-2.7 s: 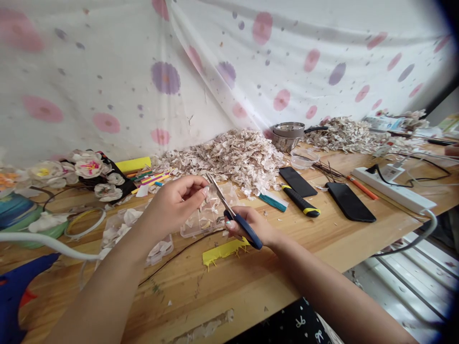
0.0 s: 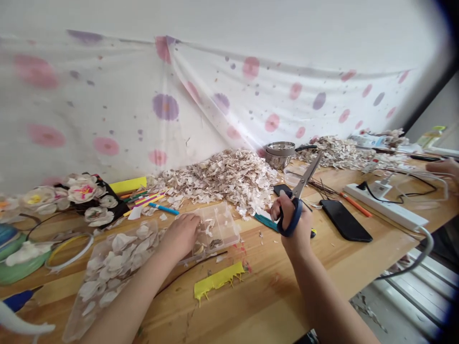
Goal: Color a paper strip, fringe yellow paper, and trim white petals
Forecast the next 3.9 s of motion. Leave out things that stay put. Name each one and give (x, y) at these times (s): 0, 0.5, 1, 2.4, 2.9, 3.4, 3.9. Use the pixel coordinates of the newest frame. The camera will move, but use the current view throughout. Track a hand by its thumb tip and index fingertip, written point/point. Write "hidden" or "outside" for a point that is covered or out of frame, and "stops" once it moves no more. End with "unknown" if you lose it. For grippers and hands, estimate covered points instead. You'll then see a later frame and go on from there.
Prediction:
blue-handled scissors: (295, 198) (289, 263) (273, 260) stops
clump of white petals: hidden hidden hidden hidden hidden (235, 248) (225, 226)
left hand: (196, 229)/(203, 225) (200, 224)/(205, 223) (204, 224)/(207, 222) (205, 223)/(210, 224) (209, 224)/(215, 224) (230, 236)/(231, 230) (219, 225)/(218, 214)
right hand: (280, 195)/(279, 209) (295, 270)/(297, 273) (277, 232)/(276, 241) (257, 199)/(253, 198) (255, 194)/(252, 198) (234, 237)/(233, 243) (230, 231)/(233, 236)

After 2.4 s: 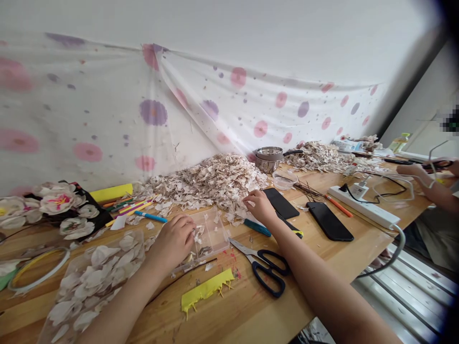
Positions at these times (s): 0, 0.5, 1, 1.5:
clump of white petals: hidden hidden (222, 254) (213, 232)
left hand: (193, 230)/(198, 230) (197, 231)/(203, 230) (217, 242)/(219, 235) (206, 231)/(206, 220)
right hand: (246, 203)/(242, 202) (243, 199)/(241, 202) (221, 243)/(221, 249) (217, 238)/(221, 242)

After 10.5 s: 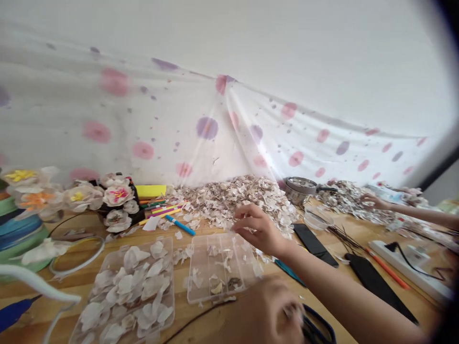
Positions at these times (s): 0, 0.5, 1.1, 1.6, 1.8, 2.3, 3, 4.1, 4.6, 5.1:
small white petal: (234, 223) (257, 235) (248, 237) (246, 242) (245, 247) (245, 246) (242, 234) (243, 241) (244, 240) (244, 229)
left hand: (291, 300)/(299, 304) (254, 239)/(251, 235) (246, 241)/(242, 219) (244, 246)/(243, 220) (245, 251)/(245, 223) (248, 253)/(246, 227) (244, 238)/(238, 223) (240, 240)/(244, 239) (239, 237)/(242, 236) (245, 232)/(238, 225)
right hand: (237, 228)/(233, 231) (264, 235)/(262, 239) (252, 248)/(249, 245) (249, 251)/(250, 248) (249, 253)/(249, 252) (252, 249)/(250, 251) (249, 236)/(244, 236) (246, 243)/(244, 249) (249, 244)/(245, 251) (251, 233)/(244, 237)

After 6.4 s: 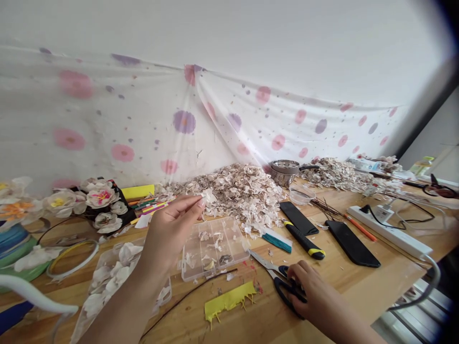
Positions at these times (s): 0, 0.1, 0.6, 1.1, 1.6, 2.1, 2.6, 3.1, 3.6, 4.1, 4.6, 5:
blue-handled scissors: (279, 277) (281, 274) (287, 230) (237, 244) (238, 246) (236, 247) (235, 251) (237, 249) (238, 247) (239, 245) stops
small white petal: (208, 196) (209, 196) (203, 193) (214, 202) (220, 206) (219, 207) (222, 210) (222, 210) (222, 210) (219, 210) (217, 208) (216, 207)
left hand: (206, 202)/(206, 198) (206, 201)/(206, 198) (201, 201)/(200, 196) (211, 208)/(212, 209) (217, 215)/(219, 211) (214, 215)/(218, 214) (217, 216)/(219, 216) (216, 217)/(217, 216) (218, 217)/(220, 217) (216, 216)/(218, 215) stops
right hand: (291, 292)/(288, 282) (292, 289)/(290, 280) (285, 244)/(277, 232) (229, 254)/(224, 247) (227, 254)/(225, 251) (224, 251)/(224, 252) (223, 254)/(222, 253) (225, 251)/(224, 254) (225, 250)/(224, 252) (221, 249)/(230, 252) (219, 252)/(234, 251) (221, 252)/(236, 251)

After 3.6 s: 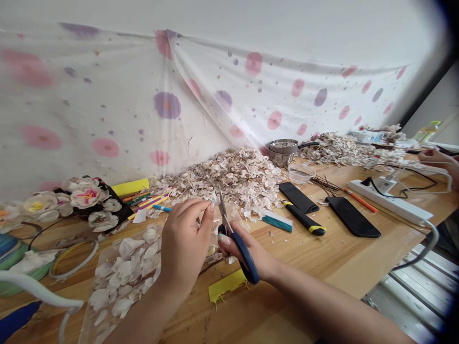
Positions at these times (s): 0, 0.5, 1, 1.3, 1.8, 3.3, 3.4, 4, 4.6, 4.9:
blue-handled scissors: (232, 235) (233, 233) (233, 231) (235, 229) (239, 226) (247, 214) (244, 220) (252, 216) (256, 213) (236, 236)
small white petal: (214, 198) (211, 198) (209, 196) (208, 195) (208, 195) (227, 233) (230, 238) (232, 226) (211, 202) (199, 193)
left hand: (210, 205)/(213, 205) (207, 204)/(211, 203) (207, 202)/(209, 202) (206, 201)/(208, 201) (207, 201)/(207, 199) (224, 233)/(225, 234) (227, 240)/(229, 242) (237, 229)/(237, 241) (211, 209)/(211, 211) (195, 202)/(197, 196)
right hand: (220, 238)/(222, 239) (216, 238)/(228, 239) (215, 240)/(232, 237) (217, 240)/(234, 236) (223, 241)/(242, 235) (235, 222)/(249, 233) (232, 233)/(244, 237) (242, 223)/(247, 228) (249, 219)/(244, 227) (242, 248)/(228, 256)

